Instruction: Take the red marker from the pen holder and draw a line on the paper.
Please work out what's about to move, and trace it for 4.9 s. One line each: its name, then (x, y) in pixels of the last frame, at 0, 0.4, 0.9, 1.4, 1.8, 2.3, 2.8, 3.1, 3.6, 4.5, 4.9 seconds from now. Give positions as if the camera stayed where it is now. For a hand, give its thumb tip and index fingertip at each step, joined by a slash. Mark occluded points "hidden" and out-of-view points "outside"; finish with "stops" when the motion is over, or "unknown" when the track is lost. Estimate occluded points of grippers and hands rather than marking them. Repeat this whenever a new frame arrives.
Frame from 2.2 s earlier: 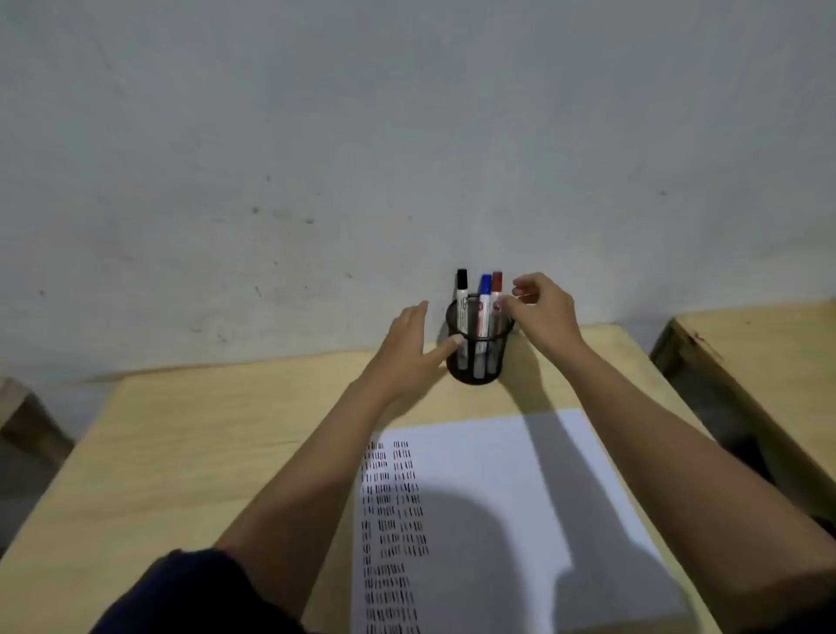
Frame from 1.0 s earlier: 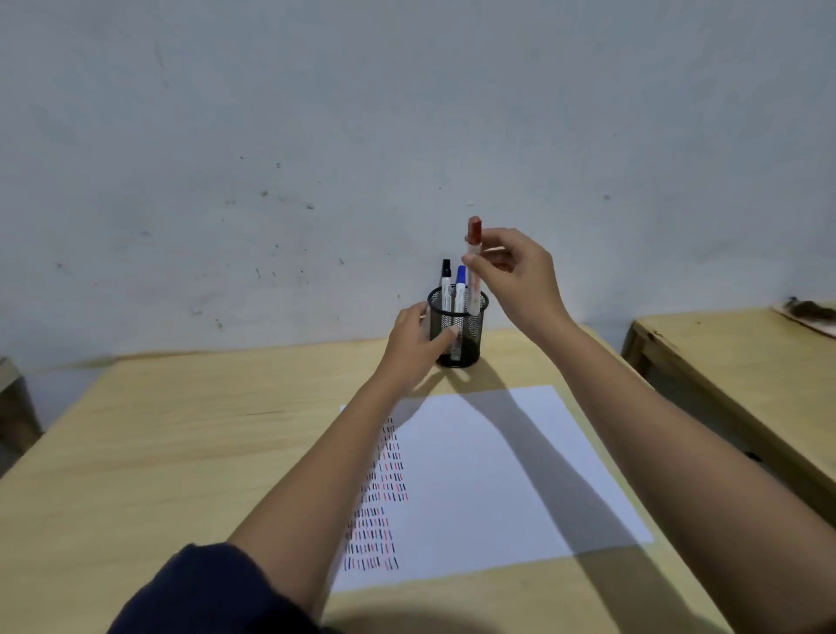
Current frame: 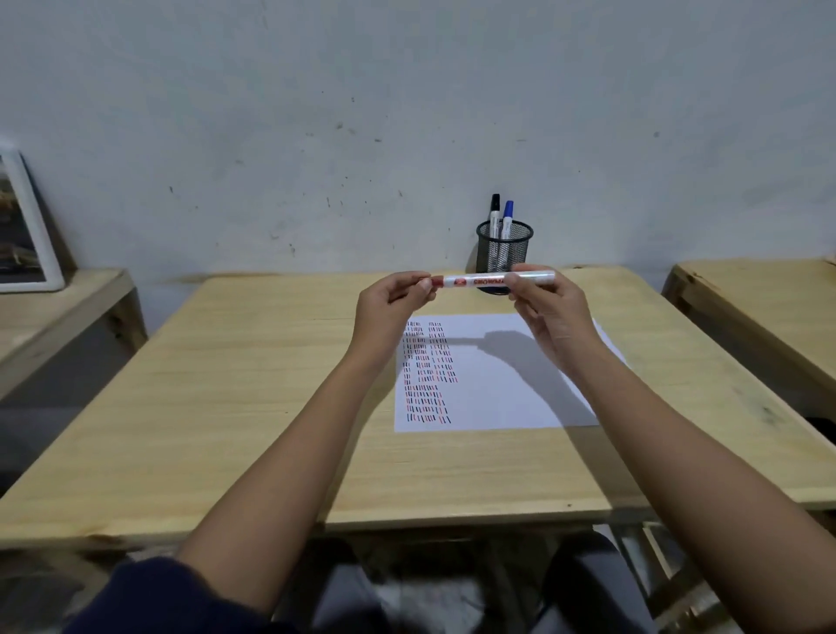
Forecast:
red marker: (486, 280) (471, 280) (494, 279) (505, 282) (495, 323) (478, 345) (476, 339) (491, 341) (516, 302) (523, 294) (521, 292)
red marker cap: (435, 281) (417, 293) (398, 309) (383, 323) (388, 333) (388, 333) (388, 333) (388, 333) (381, 324) (462, 300) (460, 300)
left hand: (427, 287)/(432, 279) (411, 298)/(421, 294) (374, 325)/(372, 335) (395, 321)/(381, 313) (422, 378)/(414, 368) (416, 397)/(408, 365) (415, 388)/(405, 354) (412, 383)/(402, 346) (388, 327)/(388, 327) (458, 309)/(460, 296) (456, 309)/(462, 299)
right hand: (505, 281)/(511, 271) (452, 286)/(449, 276) (475, 278)/(470, 280) (475, 294)/(477, 292) (456, 339)/(470, 335) (449, 370)/(463, 365) (446, 363)/(461, 359) (458, 358)/(468, 349) (475, 314)/(484, 311) (482, 301)/(492, 295) (479, 304)/(484, 296)

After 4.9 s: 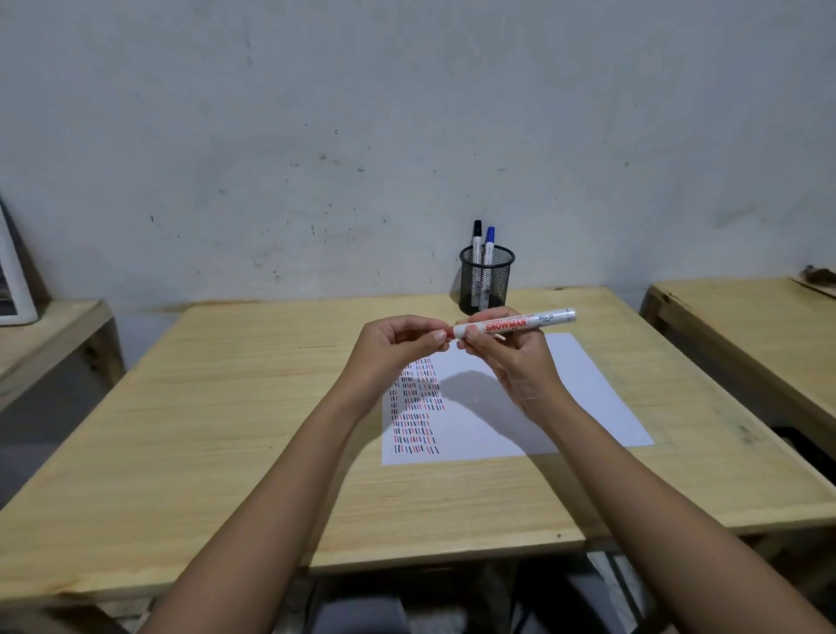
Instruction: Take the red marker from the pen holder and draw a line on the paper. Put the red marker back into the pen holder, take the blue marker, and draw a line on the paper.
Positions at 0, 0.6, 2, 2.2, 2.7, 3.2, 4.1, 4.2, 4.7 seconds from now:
red marker: (507, 323) (478, 340) (497, 259) (497, 260) (487, 261) stops
blue marker: (487, 268) (487, 268) (487, 268) (487, 268) (488, 263) (496, 205) (497, 252) (494, 252) (470, 279)
red marker cap: (447, 332) (451, 295) (500, 226) (499, 226) (487, 227) stops
blue marker cap: (490, 234) (490, 234) (490, 234) (490, 234) (491, 231) (503, 170) (458, 236) (443, 241) (415, 282)
left hand: (443, 338)/(449, 327) (453, 297)/(455, 282) (498, 285)/(478, 263) (498, 285)/(479, 263) (499, 284)/(477, 262) (481, 274)/(463, 263) (450, 232)/(454, 229) (432, 237)/(436, 234) (401, 279)/(410, 284)
right hand: (466, 332)/(471, 324) (474, 356)/(471, 336) (495, 248)/(502, 254) (492, 247)/(498, 242) (481, 242)/(486, 239) (493, 185)/(500, 174) (491, 265)/(493, 254) (502, 267)/(504, 254) (467, 277)/(465, 272)

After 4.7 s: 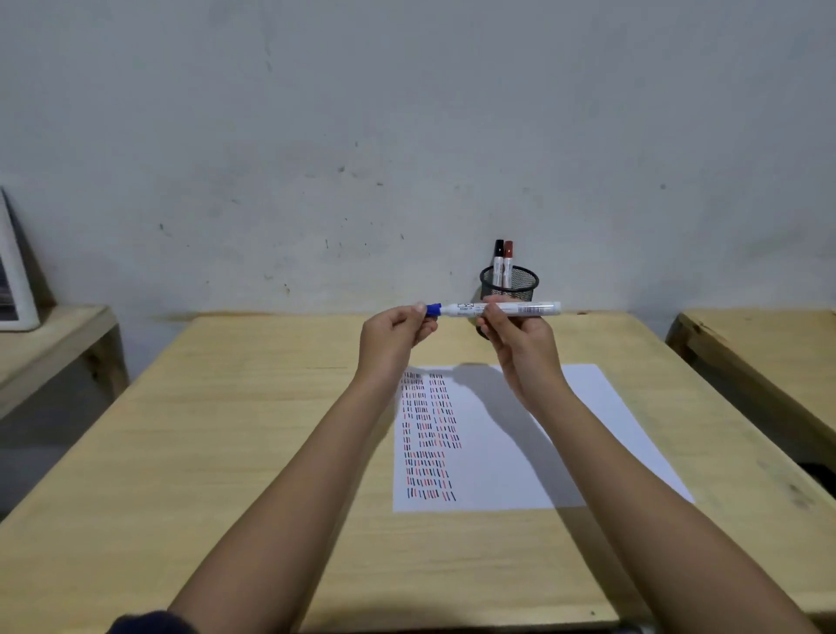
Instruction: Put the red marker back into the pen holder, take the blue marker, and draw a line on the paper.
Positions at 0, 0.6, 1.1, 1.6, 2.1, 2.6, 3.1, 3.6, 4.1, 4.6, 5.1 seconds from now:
blue marker: (491, 310) (505, 331) (509, 344) (492, 391) (490, 393) (505, 393) (523, 357) (533, 339) (524, 338) (500, 328) (509, 282)
blue marker cap: (432, 310) (372, 363) (379, 372) (379, 372) (379, 372) (379, 372) (379, 372) (435, 341) (466, 344) (446, 326) (504, 232)
left hand: (416, 306)/(426, 311) (373, 365)/(369, 375) (394, 375)/(373, 356) (415, 432)/(394, 395) (414, 435)/(393, 397) (415, 439)/(395, 398) (395, 375)/(382, 345) (429, 347)/(428, 337) (466, 349)/(469, 336) (448, 334)/(450, 319) (507, 232)/(507, 221)
right hand: (488, 308)/(486, 302) (471, 337)/(479, 327) (461, 363)/(478, 354) (452, 423)/(469, 417) (449, 428)/(462, 419) (458, 422)/(471, 417) (478, 368)/(486, 365) (492, 340)/(500, 334) (487, 342)/(491, 336) (511, 334)/(514, 320) (511, 286)/(511, 272)

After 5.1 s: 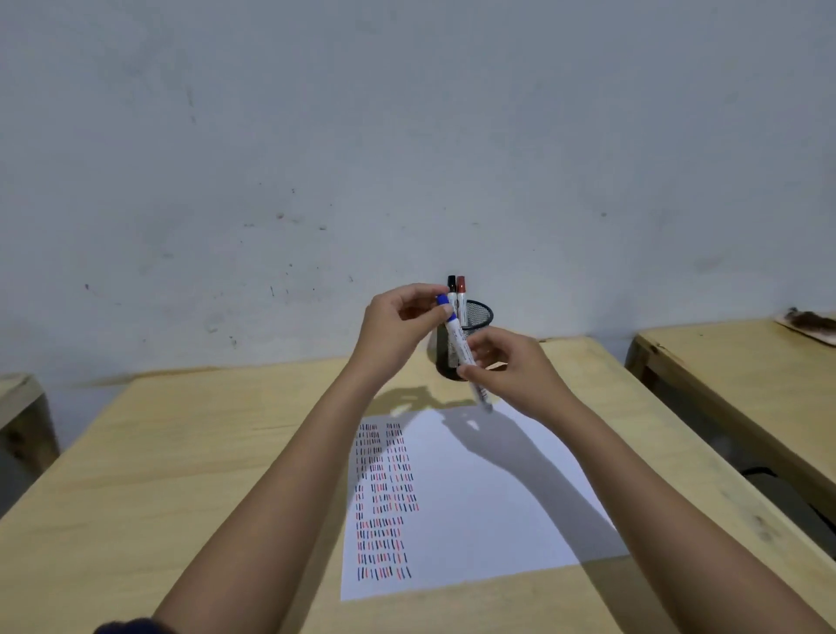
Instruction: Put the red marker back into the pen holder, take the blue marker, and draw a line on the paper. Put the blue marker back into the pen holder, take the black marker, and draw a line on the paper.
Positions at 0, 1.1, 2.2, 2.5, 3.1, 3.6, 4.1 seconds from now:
blue marker: (462, 350) (479, 354) (468, 328) stops
black marker: (452, 298) (452, 298) (432, 350) (432, 349) (445, 375) (430, 492) (395, 467)
blue marker cap: (445, 306) (480, 313) (459, 311) stops
black marker cap: (452, 284) (452, 284) (433, 317) (438, 315) (430, 317) (389, 402) (345, 427)
left hand: (448, 307)/(448, 293) (467, 392)/(449, 361) (465, 392)/(446, 364) (466, 393)/(446, 368) (402, 316)/(408, 307) (371, 416)/(374, 401) (324, 441)/(323, 438)
right hand: (460, 370)/(459, 353) (469, 342)/(471, 342) (434, 333)/(440, 332) (438, 335)/(440, 337) (436, 343)/(437, 336) (431, 444)/(434, 434) (423, 437)/(437, 419)

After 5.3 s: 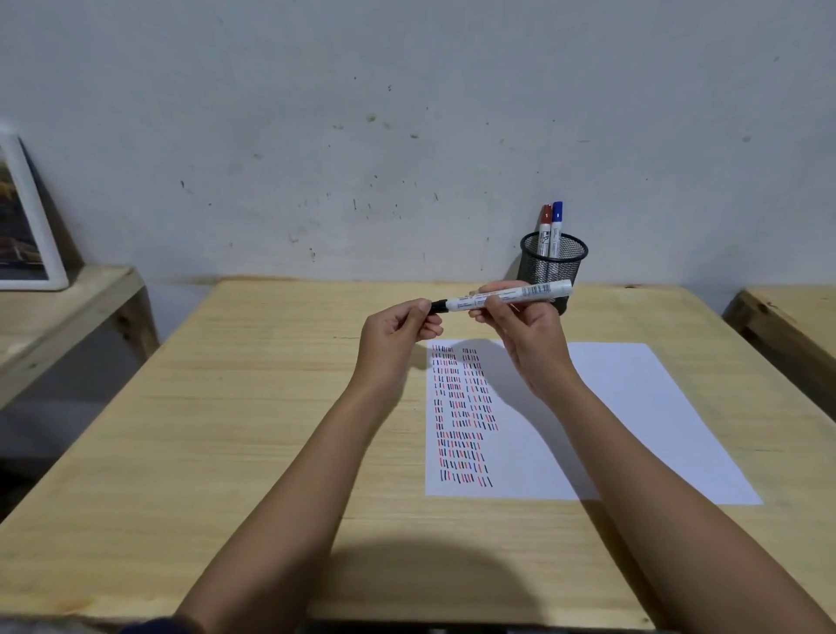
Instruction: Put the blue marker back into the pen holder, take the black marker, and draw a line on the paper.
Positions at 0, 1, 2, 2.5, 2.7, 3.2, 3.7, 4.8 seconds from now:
black marker: (496, 298) (549, 301) (541, 384) (550, 384) (572, 379) (588, 319) (579, 311) (526, 299)
black marker cap: (438, 307) (409, 339) (409, 339) (409, 339) (409, 339) (414, 337) (480, 306) (471, 279)
left hand: (424, 302)/(440, 305) (420, 337)/(401, 318) (435, 410)/(402, 364) (437, 411)/(403, 365) (433, 407)/(405, 375) (420, 340)/(421, 328) (476, 313)/(478, 299) (467, 279)/(472, 266)
right hand: (487, 296)/(482, 292) (513, 311)/(524, 302) (503, 401)/(510, 405) (509, 399)/(518, 401) (523, 382)/(524, 383) (536, 318)/(547, 315) (525, 312)/(540, 304) (550, 318)/(553, 301)

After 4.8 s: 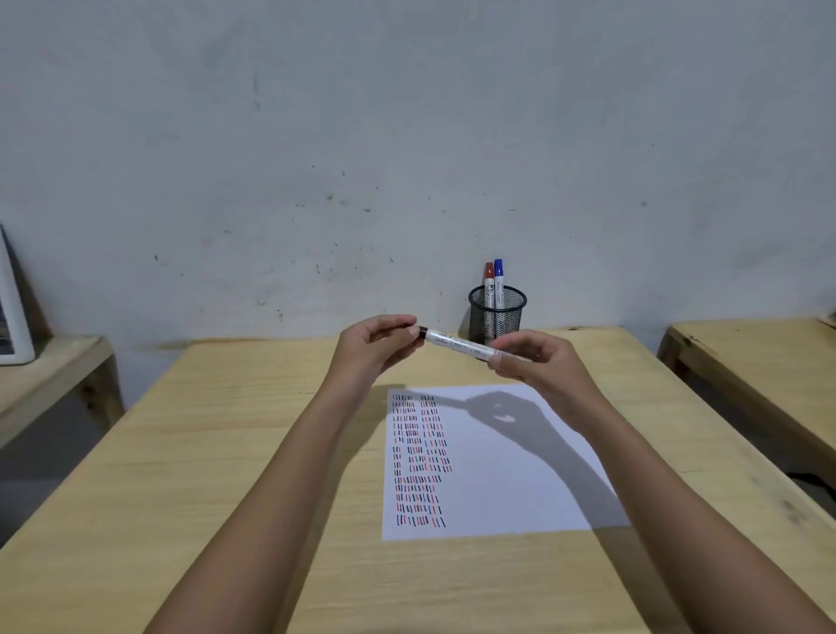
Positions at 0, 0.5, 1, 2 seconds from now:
black marker: (468, 348) (518, 293) (523, 277) (508, 299)
black marker cap: (421, 332) (522, 246) (534, 245) (506, 268)
left hand: (415, 333)/(419, 321) (474, 288)/(469, 283) (514, 329)/(490, 295) (509, 331)/(487, 301)
right hand: (490, 363)/(491, 348) (514, 309)/(519, 297) (522, 268)/(526, 281) (507, 286)/(511, 281)

